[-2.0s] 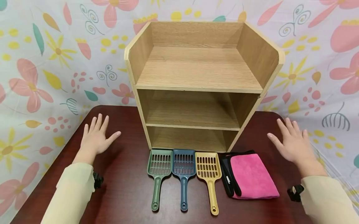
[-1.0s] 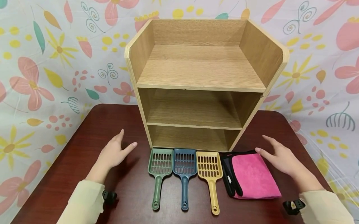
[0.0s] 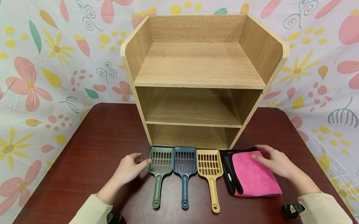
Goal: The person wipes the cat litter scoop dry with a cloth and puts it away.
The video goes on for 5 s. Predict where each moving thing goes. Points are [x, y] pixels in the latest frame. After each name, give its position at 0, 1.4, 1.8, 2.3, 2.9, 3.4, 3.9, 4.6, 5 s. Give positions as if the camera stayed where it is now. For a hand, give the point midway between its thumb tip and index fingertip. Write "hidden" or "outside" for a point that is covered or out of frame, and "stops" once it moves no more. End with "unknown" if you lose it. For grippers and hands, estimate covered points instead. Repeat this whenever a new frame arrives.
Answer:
green litter scoop: [160, 170] [156, 169] [153, 167] [151, 162] [165, 154] [191, 156] [198, 155] [200, 153] [200, 152]
pink cloth with black trim: [251, 173] [254, 171] [259, 168] [265, 166] [255, 158] [241, 156] [226, 157] [221, 159] [223, 156]
left hand: [152, 156] [159, 176] [152, 179] [147, 172] [158, 164] [183, 163] [191, 160] [195, 158] [194, 156]
right hand: [260, 152] [268, 153] [274, 152] [280, 150] [266, 141] [248, 138] [226, 149] [223, 150] [227, 141]

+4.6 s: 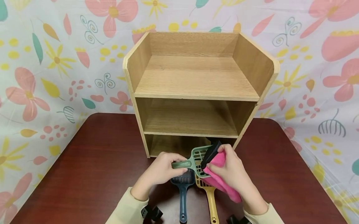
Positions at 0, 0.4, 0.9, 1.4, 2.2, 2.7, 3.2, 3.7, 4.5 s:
green litter scoop: [197, 162] [198, 161] [198, 161] [197, 163] [195, 170] [196, 173] [196, 178] [197, 177] [195, 170]
pink cloth with black trim: [219, 168] [221, 164] [221, 164] [221, 163] [216, 167] [211, 169] [208, 170] [212, 172] [217, 168]
left hand: [193, 167] [192, 165] [192, 166] [189, 167] [187, 171] [188, 174] [190, 176] [192, 174] [189, 170]
right hand: [220, 158] [224, 150] [225, 148] [226, 147] [216, 156] [207, 158] [200, 163] [206, 164] [210, 158]

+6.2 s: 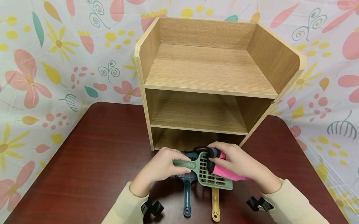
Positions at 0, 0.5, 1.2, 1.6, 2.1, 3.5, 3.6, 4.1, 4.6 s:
green litter scoop: [204, 169] [205, 172] [204, 163] [205, 160] [203, 154] [212, 153] [210, 154] [211, 153] [213, 153]
pink cloth with black trim: [222, 166] [218, 167] [227, 164] [227, 165] [223, 166] [221, 164] [225, 163] [218, 167] [215, 168]
left hand: [196, 167] [199, 169] [196, 162] [197, 159] [197, 156] [205, 163] [203, 163] [205, 164] [207, 165]
right hand: [215, 155] [210, 157] [226, 151] [230, 149] [234, 148] [229, 152] [231, 151] [223, 154] [219, 157]

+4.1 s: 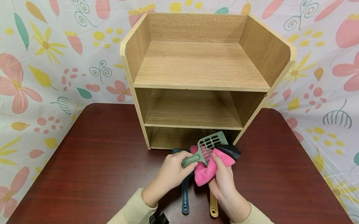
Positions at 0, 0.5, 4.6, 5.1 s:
green litter scoop: [206, 150] [208, 149] [204, 160] [203, 160]
pink cloth with black trim: [214, 163] [211, 165] hidden [229, 157]
left hand: [201, 161] [202, 162] [194, 161] [193, 161]

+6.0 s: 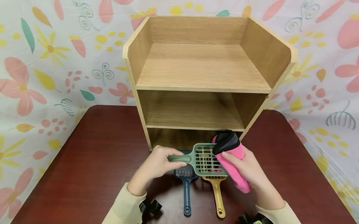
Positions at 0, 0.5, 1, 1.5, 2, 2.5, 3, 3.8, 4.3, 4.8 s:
green litter scoop: [200, 159] [200, 160] [193, 161] [193, 161] [200, 162] [196, 160] [192, 161] [199, 158] [191, 159] [195, 158]
pink cloth with black trim: [231, 156] [239, 157] [211, 154] [213, 154] [222, 155] [215, 156] [214, 156] [227, 153] [211, 155] [217, 155]
right hand: [229, 152] [240, 151] [209, 159] [209, 160] [220, 160] [217, 156] [211, 159] [226, 154] [211, 158] [214, 157]

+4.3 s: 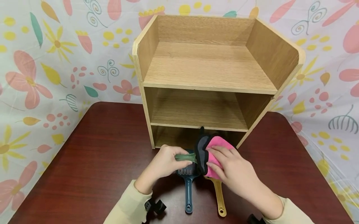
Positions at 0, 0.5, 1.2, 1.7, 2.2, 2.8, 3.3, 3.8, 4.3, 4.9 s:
green litter scoop: [194, 158] [198, 157] [202, 158] [205, 159] [204, 158] [207, 156] [199, 155] [190, 146] [181, 121] [175, 92]
pink cloth with black trim: [214, 154] [220, 154] [236, 158] [232, 157] [228, 155] [230, 153] [238, 154] [245, 155] [250, 156] [251, 156]
left hand: [196, 160] [197, 160] [191, 159] [196, 161] [196, 160] [193, 156] [183, 157] [169, 151] [157, 131] [150, 105]
right hand: [215, 157] [217, 156] [241, 149] unknown

